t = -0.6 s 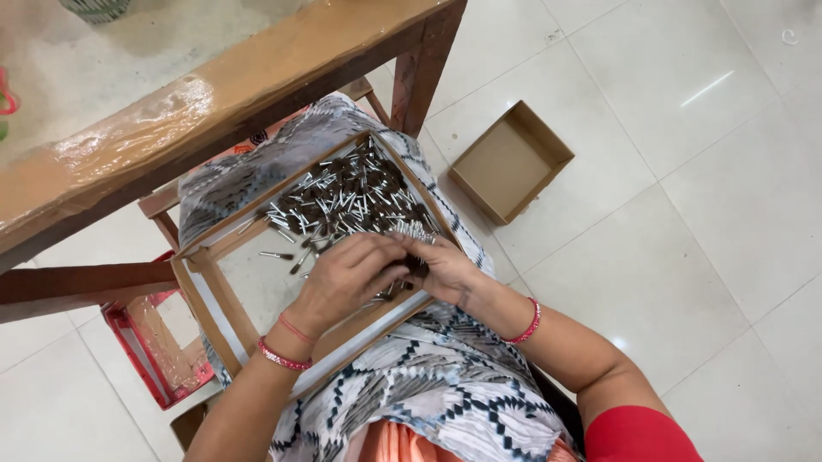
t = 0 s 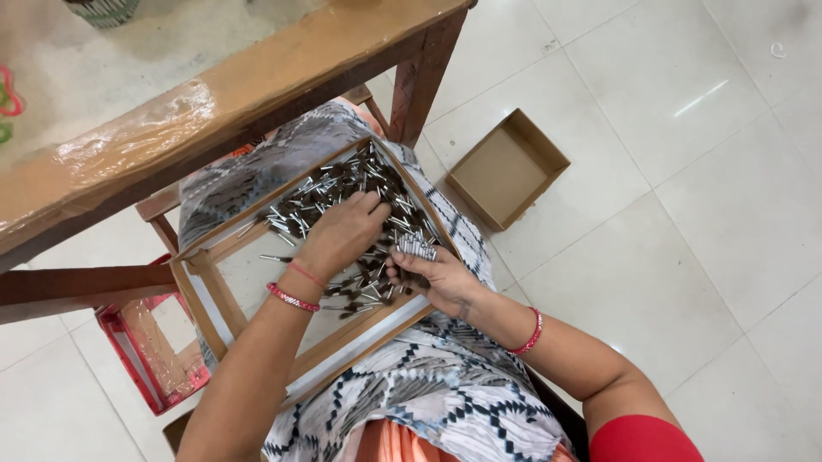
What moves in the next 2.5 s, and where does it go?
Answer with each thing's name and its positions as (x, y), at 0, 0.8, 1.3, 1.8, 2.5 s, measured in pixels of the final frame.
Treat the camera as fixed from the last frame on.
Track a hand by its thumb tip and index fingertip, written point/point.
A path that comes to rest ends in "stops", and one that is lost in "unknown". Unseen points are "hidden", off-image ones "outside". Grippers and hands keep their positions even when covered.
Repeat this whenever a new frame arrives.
bunch of small brush heads with metal ferrules: (414, 254) (378, 256) (374, 250) stops
left hand: (375, 227)/(378, 218) (361, 279)/(341, 210) (371, 287)/(349, 267) (357, 286)/(348, 269) (360, 285)/(350, 274)
right hand: (403, 255)/(394, 256) (369, 266)/(361, 255) (366, 228)/(356, 235) stops

